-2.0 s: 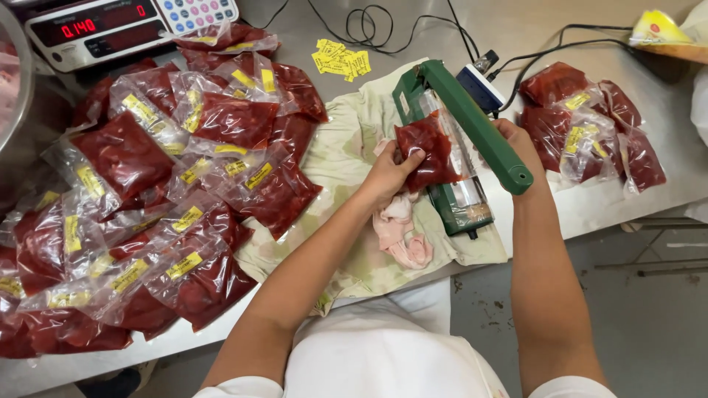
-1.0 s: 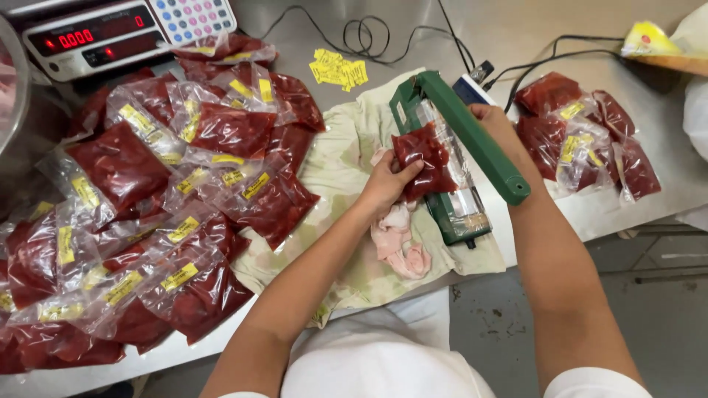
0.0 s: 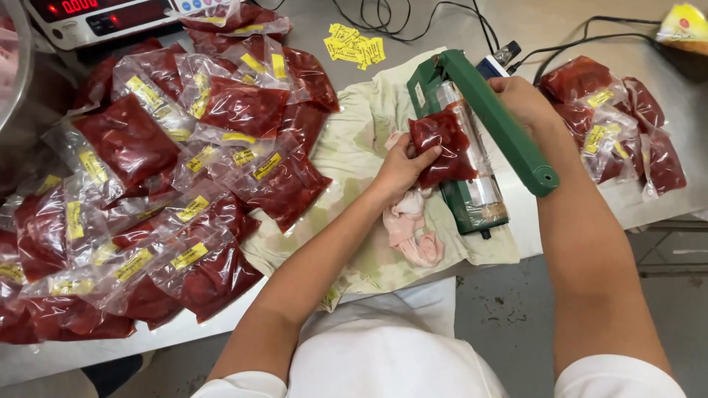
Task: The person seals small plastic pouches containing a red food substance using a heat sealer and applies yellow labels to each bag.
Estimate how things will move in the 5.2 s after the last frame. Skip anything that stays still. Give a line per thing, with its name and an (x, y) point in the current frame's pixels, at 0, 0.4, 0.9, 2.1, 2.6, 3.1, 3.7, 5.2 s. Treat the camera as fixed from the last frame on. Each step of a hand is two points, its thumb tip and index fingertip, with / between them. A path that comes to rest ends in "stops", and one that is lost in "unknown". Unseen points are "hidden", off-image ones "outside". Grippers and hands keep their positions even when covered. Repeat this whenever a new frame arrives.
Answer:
clear pouch of red food: (445, 148) (445, 145) (447, 145) (444, 145) (444, 146) (409, 157) (369, 207) (449, 144)
green heat sealer with lever arm: (492, 119) (492, 119) (492, 119) (472, 124) (473, 121) (485, 122) (485, 122) (484, 111)
left hand: (442, 147)/(430, 137) (443, 145)/(430, 137) (442, 145)/(432, 134) (442, 139)/(430, 138) (444, 129)/(431, 134) (399, 141)/(408, 135) (319, 186)/(399, 195) (436, 144)/(430, 132)
right hand: (471, 100)/(471, 102) (474, 103)/(473, 114) (513, 151)/(504, 161) (514, 169)/(510, 153) (514, 165)/(514, 148) (446, 172)/(470, 146) (395, 195)/(392, 197) (523, 111)/(521, 103)

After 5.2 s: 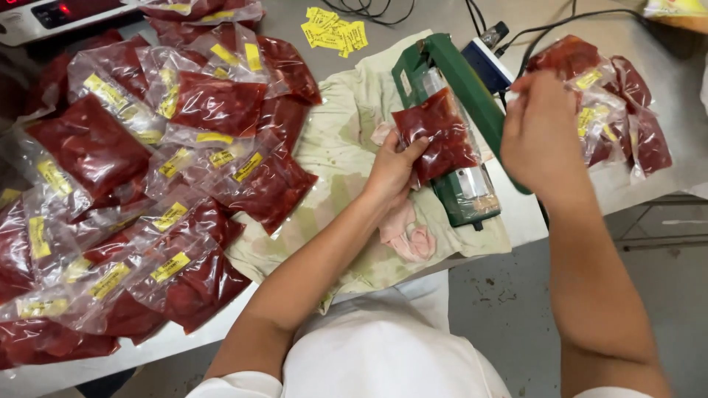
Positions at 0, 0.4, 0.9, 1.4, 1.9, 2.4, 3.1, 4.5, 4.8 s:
clear pouch of red food: (439, 137) (431, 138) (433, 140) (438, 142) (404, 150) (327, 238) (332, 236) (336, 237) (328, 231)
green heat sealer with lever arm: (476, 104) (462, 111) (463, 105) (470, 111) (490, 128) stops
pink stained rag: (404, 229) (404, 229) (404, 229) (404, 229) (404, 229) (404, 229) (363, 196) (403, 241) (406, 232)
left hand: (426, 138)/(419, 125) (431, 136)/(416, 123) (423, 133)/(417, 134) (430, 131)/(426, 133) (399, 134)/(400, 127) (307, 232)/(293, 207) (341, 247)/(334, 208) (338, 246)/(336, 207) (382, 278)/(367, 261)
right hand: (517, 103)/(515, 94) (501, 151)/(497, 136) (507, 157)/(496, 140) (507, 160)/(502, 140) (468, 175)/(486, 139) (363, 222)/(366, 226) (368, 209)/(356, 181) (396, 276)/(382, 255) (394, 247)/(400, 219)

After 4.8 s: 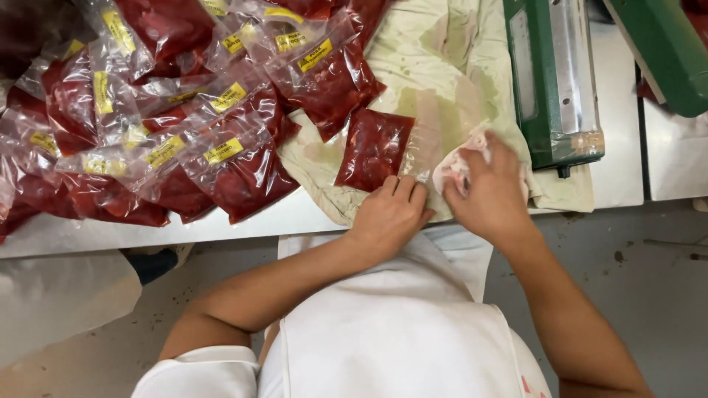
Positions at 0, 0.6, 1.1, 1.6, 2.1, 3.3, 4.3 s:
pink stained rag: (467, 166) (483, 192) (482, 191) (465, 172) (459, 172) (441, 185) (447, 166)
left hand: (428, 212)/(417, 191) (398, 184)/(392, 190) (396, 184)/(388, 190) (384, 185)/(379, 190) (385, 189)/(379, 191) (383, 205)/(380, 200) (385, 205)/(379, 211)
right hand: (449, 181)/(462, 151) (422, 212)/(414, 194) (424, 206)/(408, 181) (437, 185)/(440, 161) (415, 184)/(412, 152) (433, 204)/(407, 196) (424, 168)/(416, 142)

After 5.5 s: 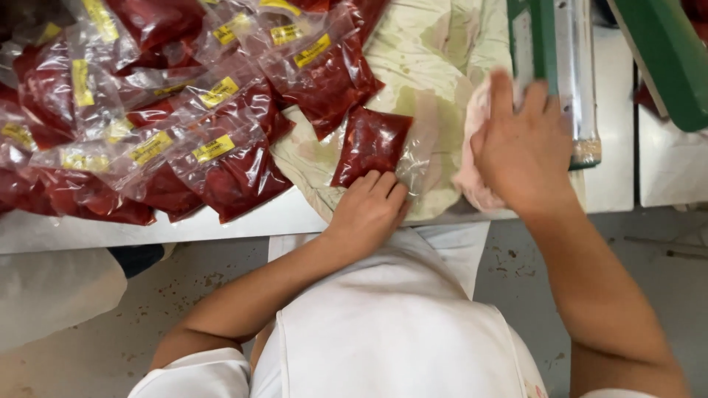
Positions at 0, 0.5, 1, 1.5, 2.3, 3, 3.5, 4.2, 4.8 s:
clear pouch of red food: (377, 148) (380, 151) (472, 154) (549, 109) (543, 54) (542, 52) (545, 52) (384, 154) (392, 153)
green heat sealer with lever arm: (658, 33) (658, 33) (658, 33) (658, 33) (601, 11) (598, 8) (604, 7) (655, 12) (655, 12)
pink stained rag: (481, 144) (505, 109) (505, 109) (505, 109) (505, 109) (505, 109) (505, 109) (505, 109) (471, 93)
left hand: (407, 195)/(394, 199) (357, 169)/(359, 164) (436, 153)/(443, 140) (518, 118)/(516, 92) (524, 65)/(506, 42) (541, 43)/(521, 37) (548, 29)/(525, 29) (379, 151)/(363, 114) (394, 157)/(404, 120)
right hand: (487, 124)/(501, 73) (409, 162)/(420, 162) (520, 152)/(567, 138) (619, 112)/(659, 100) (638, 80)/(638, 47) (632, 87)/(633, 59) (641, 77)/(642, 41) (428, 159)/(427, 168) (466, 112)/(468, 116)

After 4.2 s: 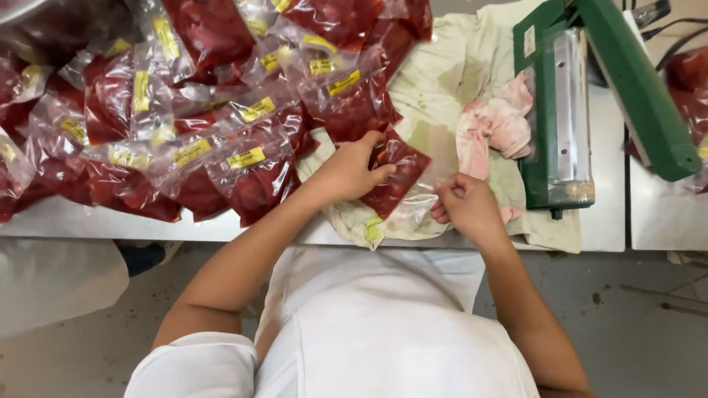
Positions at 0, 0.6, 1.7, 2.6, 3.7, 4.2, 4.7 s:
clear pouch of red food: (398, 177) (406, 177) (390, 157) (396, 170) (400, 171) (401, 171) (447, 189)
pink stained rag: (493, 130) (487, 132) (492, 197) stops
small yellow label: hidden hidden outside (428, 225) (423, 195) (426, 191) (481, 174)
left hand: (395, 174)/(383, 140) (407, 181)/(419, 148) (387, 199)/(400, 180) (412, 218)/(406, 218) (409, 208)/(402, 211) (405, 229)/(402, 227) (415, 175)/(426, 164)
right hand: (437, 186)/(436, 194) (476, 146)/(478, 150) outside (443, 220)/(437, 219) (433, 188)/(435, 189) (422, 204)/(422, 213) (495, 191)/(493, 194)

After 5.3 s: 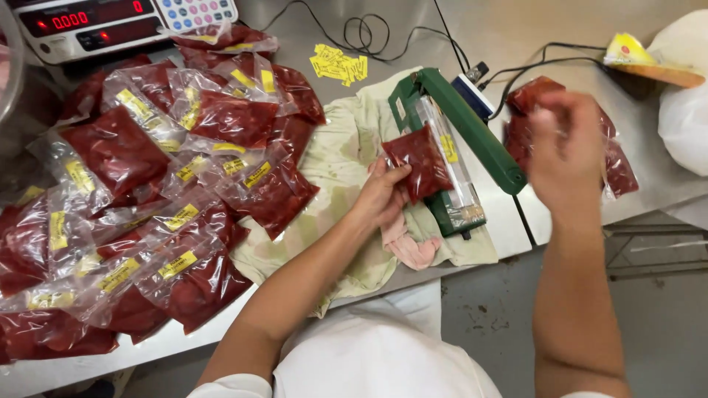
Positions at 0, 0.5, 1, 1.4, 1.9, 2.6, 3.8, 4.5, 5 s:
clear pouch of red food: (421, 165) (416, 166) (417, 166) (417, 168) (425, 163) (429, 158) (429, 153) (316, 185) (309, 184)
green heat sealer with lever arm: (470, 128) (452, 131) (451, 127) (450, 126) (463, 120) (450, 130) (458, 123) (458, 154) (458, 154)
small yellow label: (448, 148) (444, 150) (444, 150) (443, 150) (453, 148) hidden (458, 148) (342, 216) (337, 215)
left hand: (409, 169)/(401, 151) (407, 170)/(395, 152) (410, 169)/(402, 151) (411, 165)/(406, 157) (420, 161)/(414, 150) (437, 155)/(422, 149) (425, 143)/(414, 138) (301, 163)/(317, 151) (288, 146)/(309, 132)
right hand: (540, 108)/(542, 99) (487, 166)/(484, 147) (487, 170)/(481, 151) (488, 170)/(481, 153) (511, 128)/(501, 108) (491, 160)/(486, 136) (498, 143)/(493, 121) (369, 201)/(361, 201) (372, 207)/(358, 191)

